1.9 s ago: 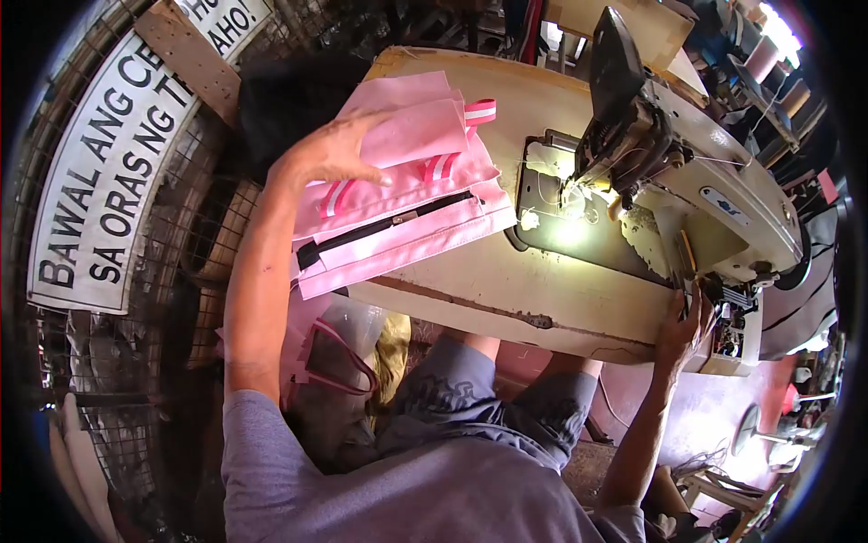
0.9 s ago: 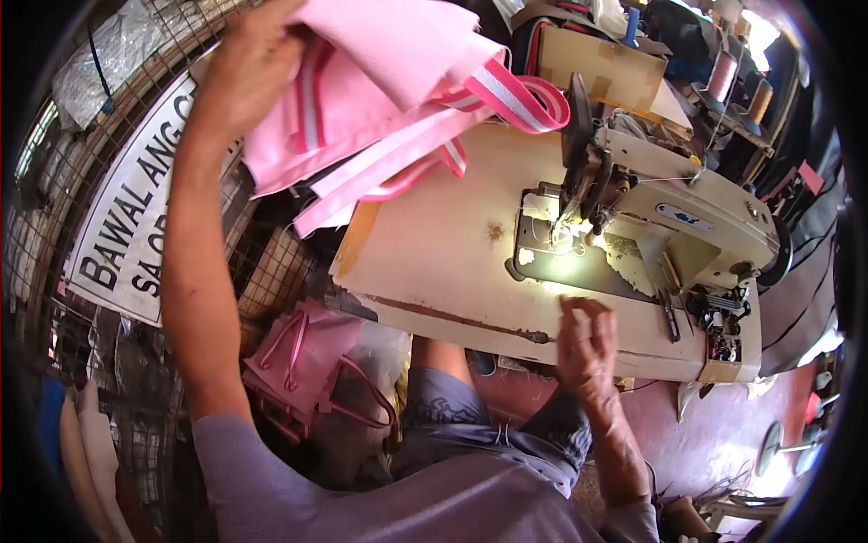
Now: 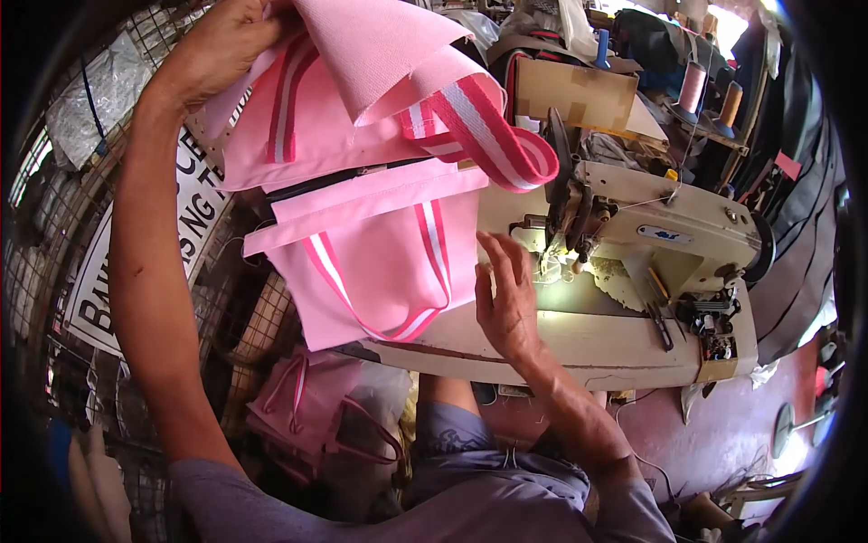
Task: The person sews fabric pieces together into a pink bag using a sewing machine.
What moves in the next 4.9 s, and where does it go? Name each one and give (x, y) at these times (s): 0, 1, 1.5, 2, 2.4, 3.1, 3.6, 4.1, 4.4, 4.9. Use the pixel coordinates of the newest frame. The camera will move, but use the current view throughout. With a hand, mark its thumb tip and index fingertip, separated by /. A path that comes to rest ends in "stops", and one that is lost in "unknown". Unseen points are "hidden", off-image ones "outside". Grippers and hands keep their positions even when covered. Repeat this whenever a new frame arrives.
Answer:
pink fabric bag with striped handles: (373, 170) (396, 229) (440, 258) (441, 312) (439, 309) (444, 308) (444, 311) (443, 317) stops
left hand: (302, 25)/(341, 5) (352, 55)/(388, 42) (419, 140)/(439, 121) (405, 420)/(422, 393) (530, 319)/(517, 282) (446, 246)/(451, 241) (481, 242)/(487, 230) (505, 338)/(511, 325) (516, 340)/(518, 327) (520, 316)/(532, 303)
right hand: (479, 270)/(479, 232) (445, 191)/(441, 184) (467, 298)/(462, 279) (455, 314)/(453, 295) (471, 314)/(469, 300) (509, 273)/(509, 227) (455, 323)/(447, 307) (504, 344)/(512, 322) (500, 354)/(509, 313) (508, 360)/(514, 308)

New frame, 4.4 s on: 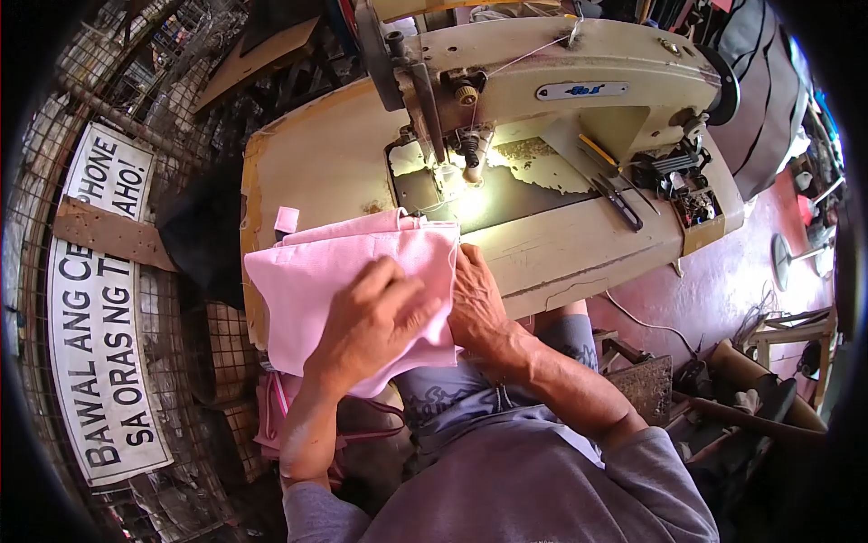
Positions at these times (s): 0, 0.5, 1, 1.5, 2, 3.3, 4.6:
pink fabric bag with striped handles: (350, 296) (352, 297) (357, 294) (360, 290) (357, 296) (367, 283) (361, 291)
left hand: (421, 302)/(419, 283) (425, 260)/(432, 240) (430, 234)/(427, 223) (431, 234)/(430, 228) (427, 251)/(433, 235) (433, 241)/(440, 223) (437, 237)/(438, 223)
right hand: (428, 306)/(417, 256) (442, 307)/(421, 247) (432, 303)/(416, 249) (467, 193)/(479, 181) (454, 191)/(454, 184) (484, 317)/(461, 287) (461, 250)/(453, 238)

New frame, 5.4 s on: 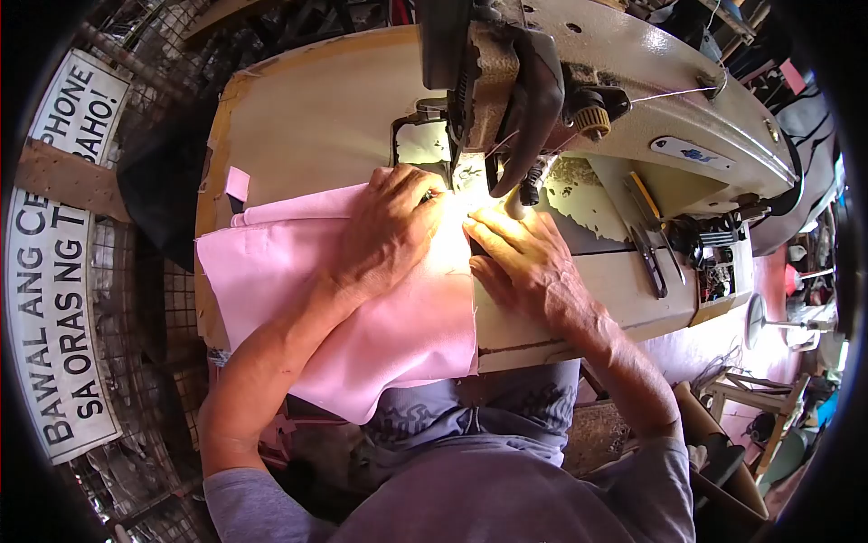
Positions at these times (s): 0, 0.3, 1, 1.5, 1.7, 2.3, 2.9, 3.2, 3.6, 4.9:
pink fabric bag with striped handles: (346, 292) (344, 290) (348, 281) (348, 286) (350, 287) (346, 288) (349, 284) (345, 297) (341, 304) (336, 309)
left hand: (437, 222)/(444, 206) (436, 219)/(443, 203) (434, 219)/(442, 204) (432, 209)/(441, 197) (430, 207)/(440, 197) (432, 213)/(440, 200) (432, 209)/(441, 193) (417, 248)/(435, 212) (429, 343)/(443, 311) (435, 345)/(445, 323)
right hand: (475, 267)/(472, 229) (474, 264)/(472, 226) (481, 219)/(488, 206) (630, 237)/(650, 195) (688, 255)/(711, 231) (690, 259)/(700, 237) (499, 388)/(482, 370) (476, 387)/(453, 367) (477, 389)/(457, 361) (471, 324)/(466, 282)

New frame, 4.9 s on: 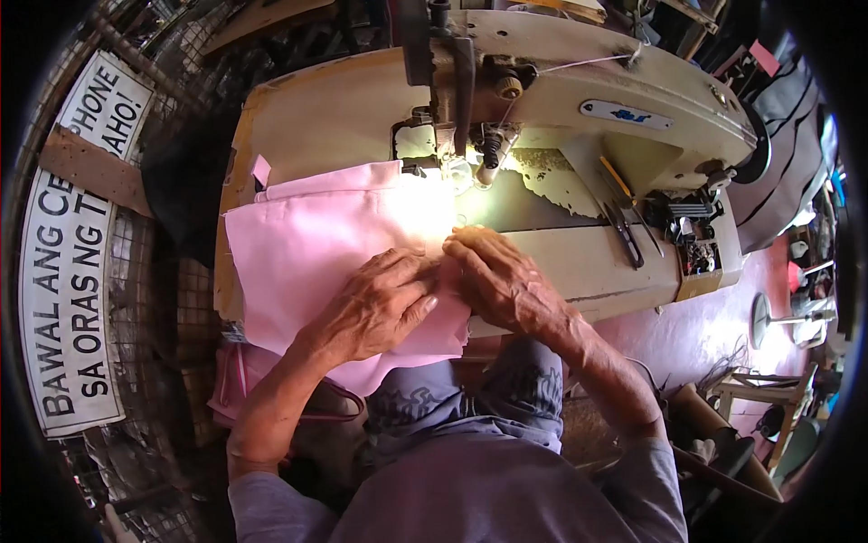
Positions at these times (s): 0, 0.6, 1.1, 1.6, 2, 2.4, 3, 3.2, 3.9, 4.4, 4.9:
pink fabric bag with striped handles: (342, 269) (343, 257) (352, 234) (355, 231) (366, 238) (369, 262) (384, 288) (390, 293) (393, 293) (391, 291) (386, 295)
left hand: (426, 301)/(434, 282) (438, 238)/(444, 207) (432, 211)/(443, 183) (426, 193)/(432, 168) (413, 362)/(448, 310) (407, 372)/(429, 360) (433, 403)/(461, 389) (437, 405)/(466, 396) stops
right hand: (458, 284)/(451, 244) (466, 291)/(452, 248) (458, 262)/(444, 217) (451, 250)/(447, 198) (489, 375)/(490, 350) (457, 358)/(449, 336) (458, 396)/(448, 385) (460, 404)/(448, 391) (459, 411)/(448, 392) (458, 410)/(449, 395) (470, 426)/(463, 389)

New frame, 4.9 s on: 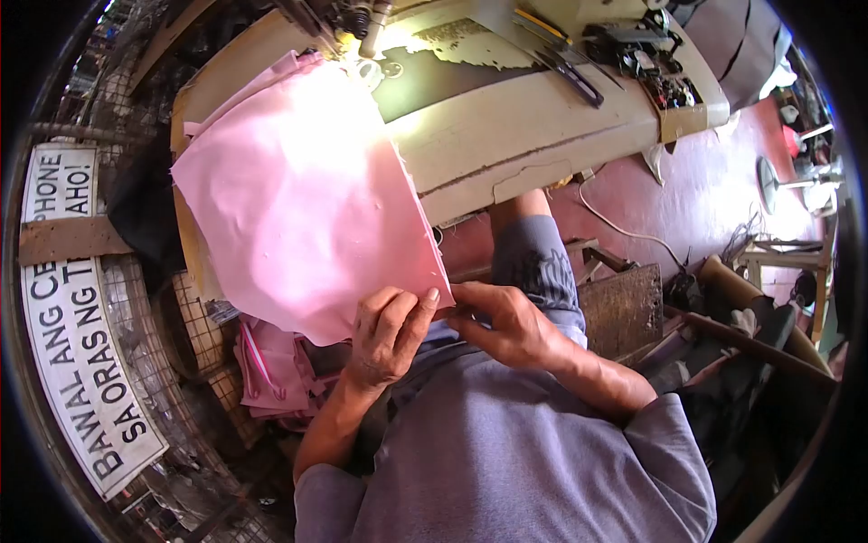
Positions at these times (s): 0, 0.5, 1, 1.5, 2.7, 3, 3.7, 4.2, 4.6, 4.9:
pink fabric bag with striped handles: (309, 204) (272, 209) (266, 203) (269, 193) (264, 132) (259, 129) (258, 134) (254, 114) (248, 95) (249, 85)
left hand: (420, 311)/(433, 291) (403, 315)/(400, 295) (315, 290)/(313, 258) (370, 191)/(356, 146) (343, 123)/(331, 87) (379, 204)/(357, 147) (374, 182)/(358, 137) (369, 155)/(349, 114) (353, 124)/(336, 78) (347, 112)/(336, 74)
right hand: (453, 326)/(433, 285) (466, 318)/(430, 300) (446, 318)/(408, 296) (447, 311)/(414, 291) (412, 211)/(380, 186) (416, 218)/(383, 182) (427, 233)/(389, 190) (416, 189)/(376, 156) (398, 141)/(364, 122) (385, 116)/(357, 105)

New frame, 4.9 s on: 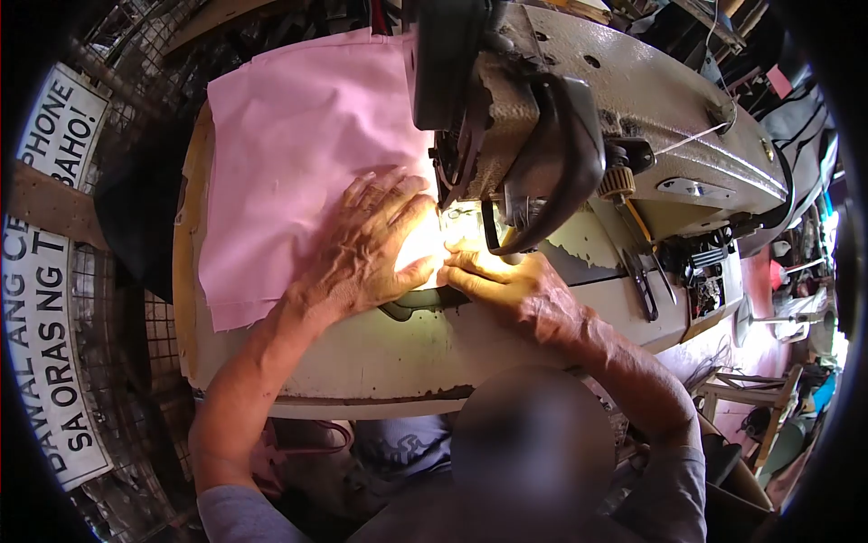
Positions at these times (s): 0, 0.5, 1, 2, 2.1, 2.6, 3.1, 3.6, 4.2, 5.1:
pink fabric bag with striped handles: (315, 170) (317, 165) (315, 165) (316, 162) (316, 163) (315, 161) (314, 148) (305, 144) (306, 148) (291, 332)
black sewing machine handwheel: (783, 201) (783, 201) (783, 201) (783, 201) (783, 201) (783, 201) (783, 201) (778, 146) (782, 184) (782, 184)
left hand: (426, 261)/(427, 205) (424, 263)/(434, 237) (427, 274)/(440, 246) (429, 283)/(450, 257) (426, 286)/(448, 259) (415, 277)/(439, 259) (412, 254)/(433, 236) (407, 237)/(421, 217) (407, 221)/(426, 196) (349, 305)/(296, 260)
right hand: (474, 296)/(447, 269) (499, 267)/(483, 245) (480, 281)/(476, 258) (471, 301)/(460, 272) (474, 296)/(465, 271) (473, 296)/(456, 271) (479, 282)/(466, 245) (771, 104)/(767, 89) (770, 208)/(778, 188) (477, 411)/(462, 388)

